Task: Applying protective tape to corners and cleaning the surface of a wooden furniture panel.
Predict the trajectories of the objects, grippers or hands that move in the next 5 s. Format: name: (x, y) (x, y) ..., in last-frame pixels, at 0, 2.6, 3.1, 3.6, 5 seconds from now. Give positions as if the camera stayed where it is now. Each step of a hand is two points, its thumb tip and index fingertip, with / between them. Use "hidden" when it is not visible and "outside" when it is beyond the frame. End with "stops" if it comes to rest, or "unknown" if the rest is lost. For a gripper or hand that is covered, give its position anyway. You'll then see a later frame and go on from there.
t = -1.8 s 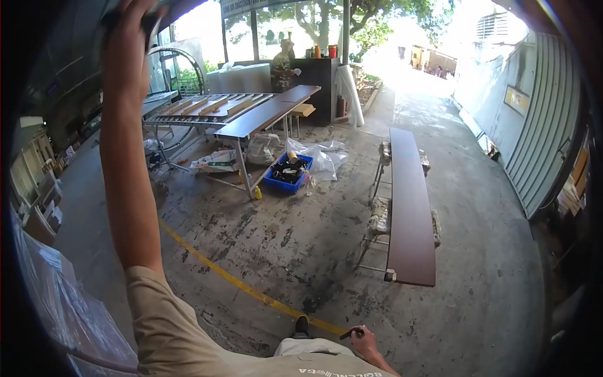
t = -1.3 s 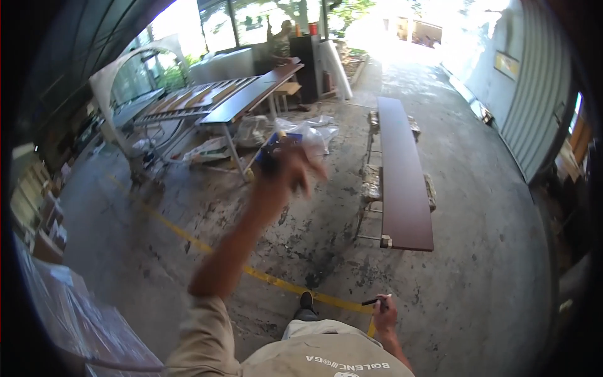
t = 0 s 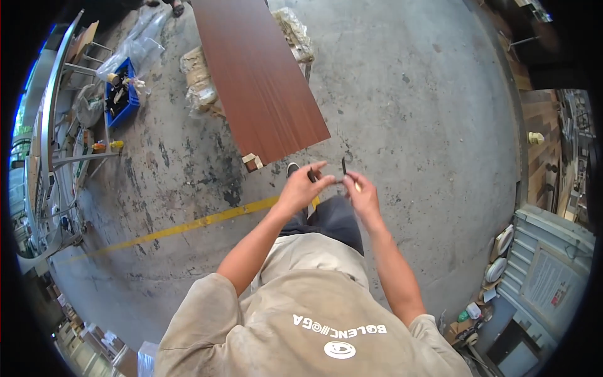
black L-shaped corner protector: (344, 168) (328, 134) stops
black L-shaped corner protector: (312, 175) (332, 200) (392, 91) (440, 104) (411, 132)
roll of beige masking tape: (357, 187) hidden hidden hidden (441, 103)
left hand: (329, 180)/(323, 167) (344, 187)/(331, 176) (409, 71)/(400, 59) (456, 75)/(437, 60) (419, 103)/(411, 107)

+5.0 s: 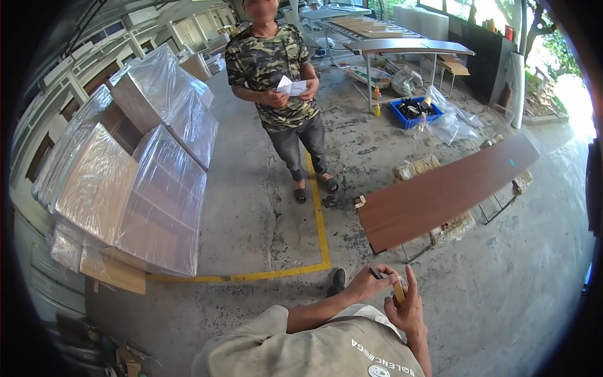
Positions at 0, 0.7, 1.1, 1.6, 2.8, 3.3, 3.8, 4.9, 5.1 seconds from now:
black L-shaped corner protector: (376, 274) (378, 281) (375, 282) (373, 280) (358, 260) (363, 253) (361, 247) (354, 244) (357, 245)
roll of beige masking tape: (399, 293) (393, 294) (390, 291) (392, 294) (382, 280) (385, 267) (381, 258) (377, 264) (378, 263)
left hand: (397, 276)/(394, 278) (391, 280)/(388, 278) (386, 282)/(382, 280) (384, 283)/(382, 279) (370, 261)/(368, 261) (373, 253)/(371, 251) (370, 249)/(369, 248) (370, 244)/(358, 245) (374, 246)/(362, 243)
right hand: (391, 302)/(412, 266) (383, 301)/(405, 273) (389, 299)/(394, 287) (386, 293)/(385, 294) (378, 275)/(380, 275) (380, 265)/(380, 264) (377, 257)/(376, 256) stops

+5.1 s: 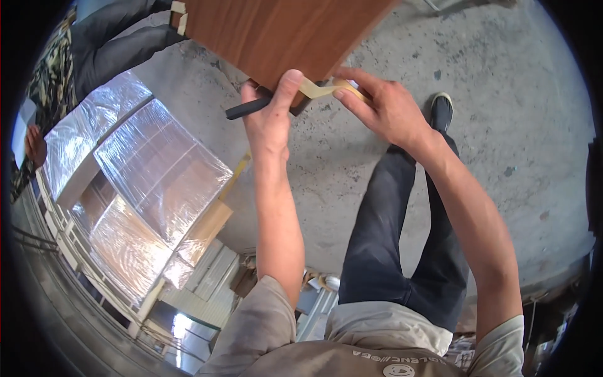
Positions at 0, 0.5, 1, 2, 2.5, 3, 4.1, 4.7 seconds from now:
black L-shaped corner protector: (249, 107) (291, 131) (280, 110) (308, 79) (325, 101) (307, 90) (317, 80) (311, 86)
roll of beige masking tape: (351, 90) (369, 90) (367, 89) (371, 68) (388, 79) (388, 76) (387, 80) (386, 82)
left hand: (293, 71)/(274, 71) (303, 114)/(300, 110) (297, 107)/(294, 94) (321, 99)/(305, 85) (330, 104)/(288, 85) (323, 86)/(277, 81) (294, 87)/(307, 70) (292, 95)/(295, 71)
right hand: (338, 97)/(339, 79) (352, 93)/(348, 72) (354, 101)/(350, 79) (365, 78)/(358, 53) (371, 84)/(361, 52) (374, 85)/(366, 47) (373, 88)/(369, 55) (371, 88)/(366, 57)

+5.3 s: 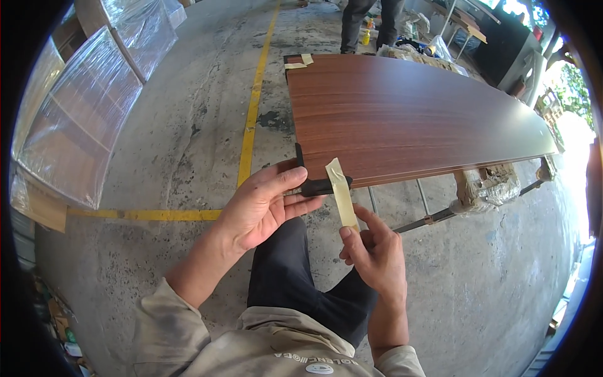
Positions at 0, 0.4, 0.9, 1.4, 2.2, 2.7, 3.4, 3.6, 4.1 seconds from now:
roll of beige masking tape: (352, 236) (339, 235) (325, 203) (332, 196) hidden hidden (330, 254) (339, 273) (300, 253)
left hand: (299, 172)/(311, 165) (309, 172)/(312, 161) (322, 167)/(316, 163) (318, 173)/(318, 165) (312, 168)/(317, 157) (309, 161)/(314, 154) (316, 141)/(325, 142) (265, 161)/(298, 161) (295, 261)/(289, 242)
right hand: (342, 232)/(350, 210) (332, 231)/(341, 207) (321, 196)/(317, 189) (321, 184)/(325, 171) (328, 182)/(328, 171) (325, 169)/(316, 164) (338, 247)/(330, 245) (336, 283)/(332, 263) (293, 275)/(285, 232)

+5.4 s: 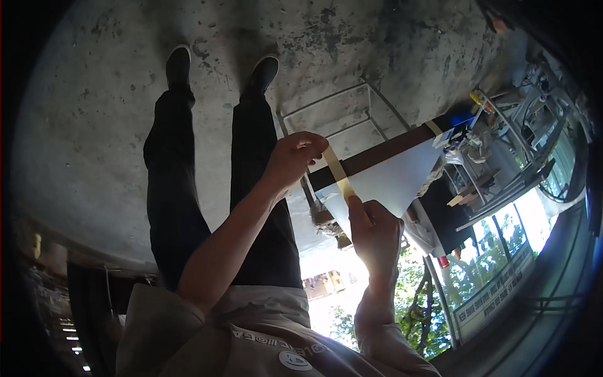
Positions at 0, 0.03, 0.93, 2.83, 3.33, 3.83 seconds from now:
roll of beige masking tape: (358, 209) (358, 207) (352, 208) (330, 226) (245, 256) hidden
left hand: (325, 141)/(326, 146) (323, 139)/(325, 145) (334, 153)/(339, 159) (334, 154)/(325, 116) (237, 151)/(245, 91) (172, 135)/(182, 72)
right hand: (353, 197)/(355, 213) (352, 196)/(355, 213) (352, 198)/(354, 213) (339, 215)/(336, 211) (253, 250)/(250, 245) (217, 252)/(209, 250)

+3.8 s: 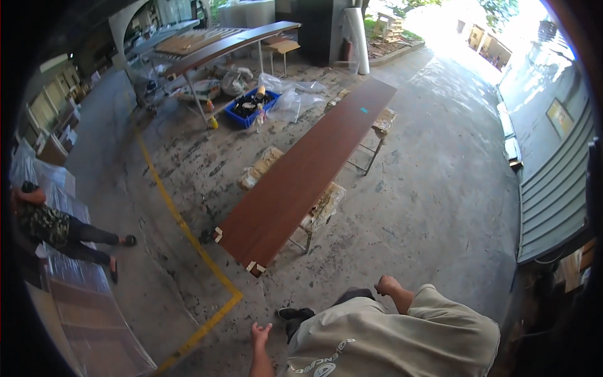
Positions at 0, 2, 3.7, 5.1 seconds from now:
roll of beige masking tape: hidden (455, 78) (344, 6) hidden
left hand: (274, 325)/(257, 323) (461, 91)/(462, 91) (359, 7)/(361, 2) (299, 81)/(298, 85)
right hand: (375, 287)/(378, 291) (432, 72)/(436, 76) (367, 61)/(369, 60) (261, 109)/(258, 108)

